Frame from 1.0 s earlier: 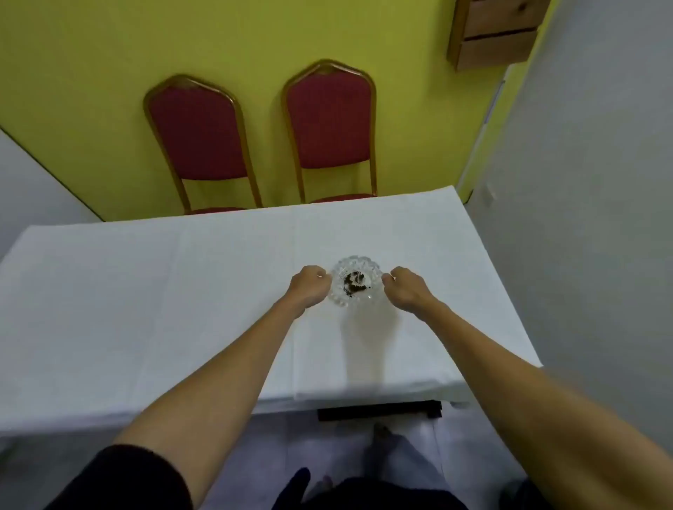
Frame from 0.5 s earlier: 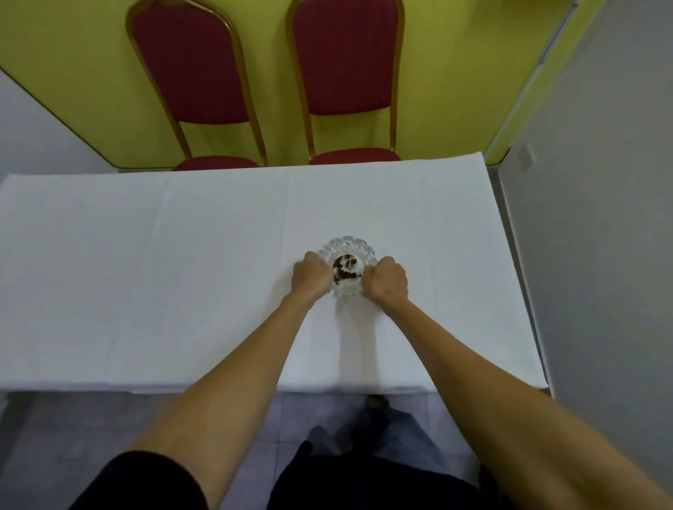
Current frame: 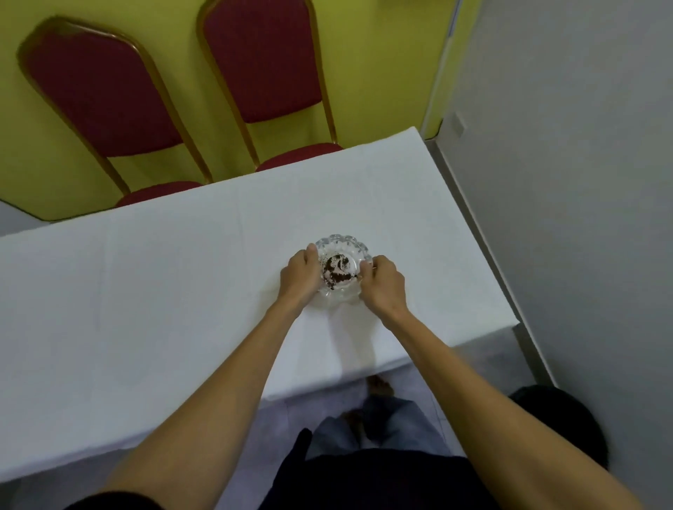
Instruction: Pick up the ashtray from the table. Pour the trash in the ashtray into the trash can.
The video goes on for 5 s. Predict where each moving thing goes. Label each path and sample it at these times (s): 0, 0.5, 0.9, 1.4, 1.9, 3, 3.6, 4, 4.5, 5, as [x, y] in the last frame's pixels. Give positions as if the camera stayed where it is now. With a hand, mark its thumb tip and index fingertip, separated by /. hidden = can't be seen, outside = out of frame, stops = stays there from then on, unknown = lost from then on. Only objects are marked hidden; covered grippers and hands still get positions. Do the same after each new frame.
clear glass ashtray: [340, 268] [441, 333] [609, 484] outside [601, 481] [540, 429] [532, 427] [530, 426] [532, 428] [544, 434]
brown and white trash scraps: [338, 271] [435, 337] [604, 483] outside [597, 480] hidden hidden hidden hidden hidden
left hand: [310, 243]/[322, 268] [431, 288]/[427, 308] [612, 422]/[584, 444] outside [616, 450]/[598, 452] [539, 400]/[536, 406] [533, 406]/[540, 394] [531, 404]/[537, 393] [533, 406]/[541, 395] [534, 418]/[542, 425]
right hand: [368, 259]/[366, 274] [480, 336]/[462, 359] outside/[637, 487] outside [628, 506]/[630, 494] [539, 443]/[549, 443] [547, 438]/[534, 435] [544, 437]/[532, 434] [544, 431]/[537, 433] [534, 439]/[542, 437]

